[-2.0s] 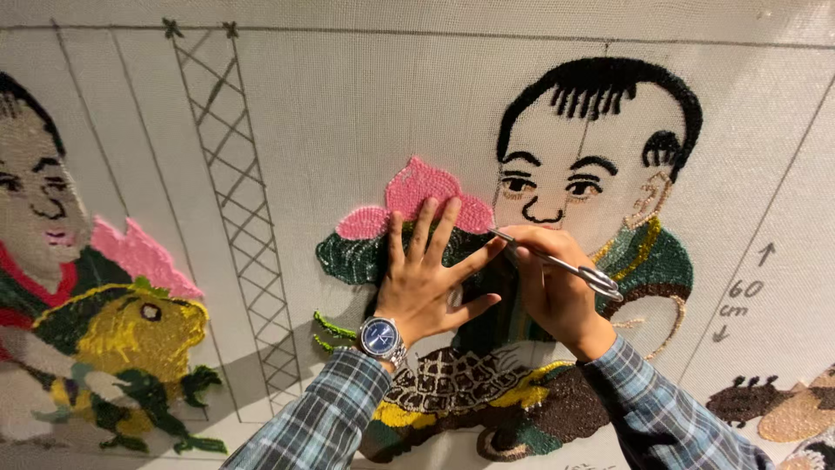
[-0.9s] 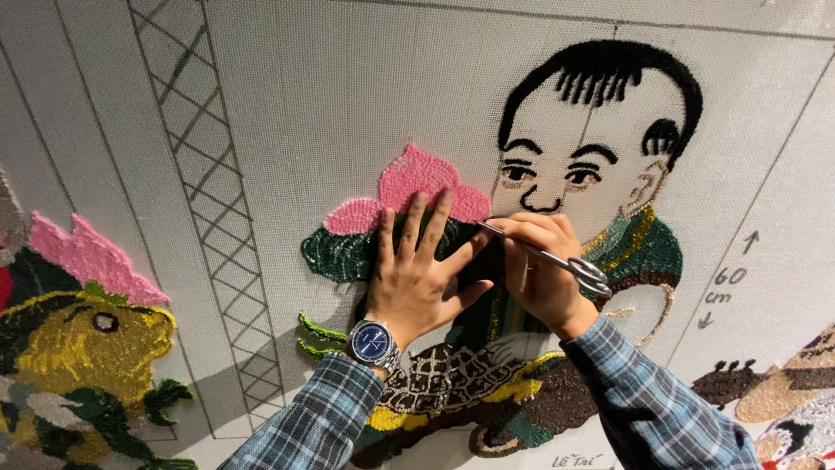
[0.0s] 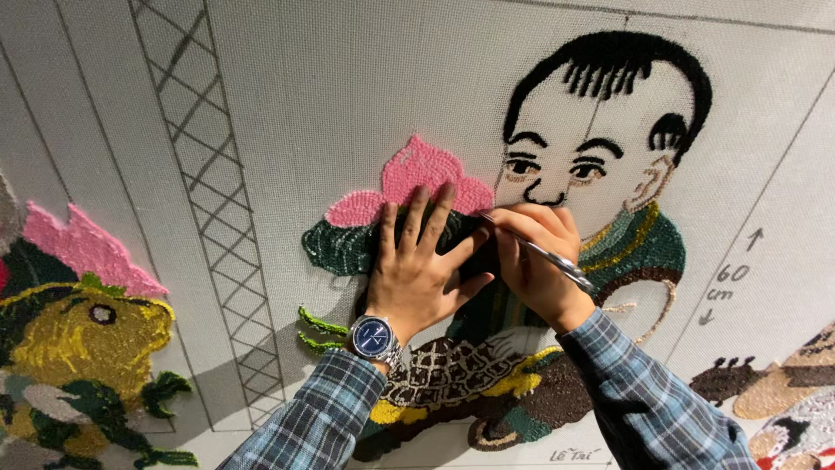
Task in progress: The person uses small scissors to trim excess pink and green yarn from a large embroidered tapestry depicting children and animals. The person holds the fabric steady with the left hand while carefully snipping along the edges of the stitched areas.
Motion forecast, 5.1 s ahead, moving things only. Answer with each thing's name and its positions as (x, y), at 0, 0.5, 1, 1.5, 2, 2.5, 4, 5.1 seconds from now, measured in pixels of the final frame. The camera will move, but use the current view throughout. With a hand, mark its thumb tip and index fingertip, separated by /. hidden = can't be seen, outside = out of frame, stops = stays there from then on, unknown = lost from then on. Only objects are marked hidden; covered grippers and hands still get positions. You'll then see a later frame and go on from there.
small silver scissors: (543, 253) (544, 256) (545, 253) (550, 251) (550, 254) (568, 259) (622, 262) (605, 273)
left hand: (490, 275)/(487, 224) (490, 275)/(486, 224) (489, 276)/(484, 229) (486, 279)/(490, 227) (489, 279)/(490, 228) (494, 285)/(490, 234) (528, 262)/(486, 205) (522, 258)/(535, 270)
right hand: (502, 227)/(499, 216) (503, 229)/(502, 219) (502, 225)/(503, 217) (510, 225)/(510, 217) (507, 227)/(510, 219) (524, 230)/(517, 220) (588, 261)/(581, 257) (580, 273)/(568, 272)

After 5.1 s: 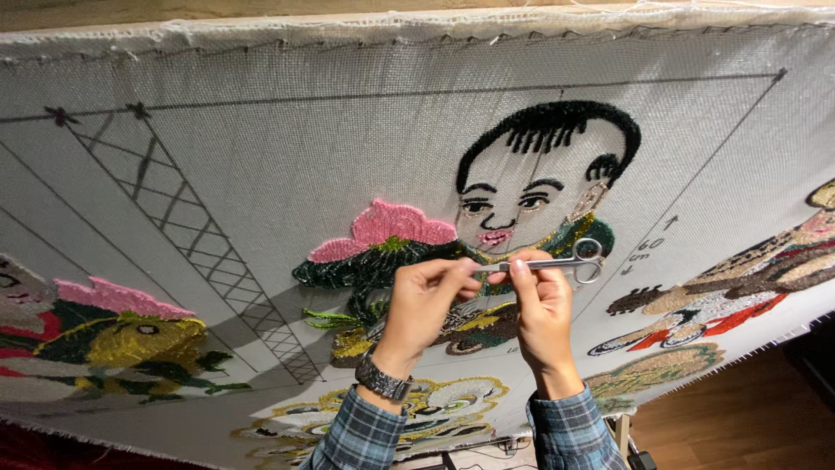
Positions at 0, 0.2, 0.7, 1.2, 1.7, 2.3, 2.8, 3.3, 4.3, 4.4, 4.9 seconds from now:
small silver scissors: (541, 264) (548, 258) (513, 263) (507, 261) (508, 263) (498, 259) (500, 259) (496, 254) (496, 263) (497, 264) (488, 258)
left hand: (464, 263)/(479, 264) (417, 256)/(424, 276) (442, 239)/(431, 188) (439, 234)/(432, 187) (439, 233)/(431, 185) (434, 230)/(426, 183) (434, 231)/(426, 183) (435, 228)/(426, 183) (429, 215)/(420, 186) stops
right hand: (519, 265)/(510, 260) (523, 255)/(515, 247) (478, 243)/(479, 224) (471, 240)/(473, 224) (472, 240)/(475, 224) (458, 235)/(464, 222) (464, 238)/(467, 222) (459, 229)/(459, 215) (463, 237)/(462, 222) (463, 240)/(462, 224) (454, 230)/(455, 217)

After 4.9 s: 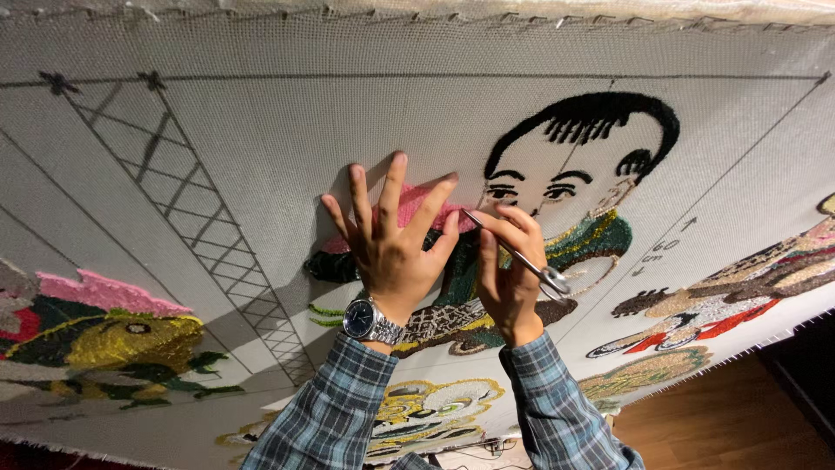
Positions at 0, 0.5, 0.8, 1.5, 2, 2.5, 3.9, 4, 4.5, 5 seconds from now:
small silver scissors: (522, 258) (521, 257) (527, 259) (526, 263) (520, 260) (515, 266) (505, 258) stops
left hand: (454, 213)/(449, 183) (454, 212)/(451, 183) (454, 214)/(451, 183) (459, 223)/(452, 185) (466, 235)/(452, 183) (463, 242)/(457, 183) (444, 236)/(436, 186) stops

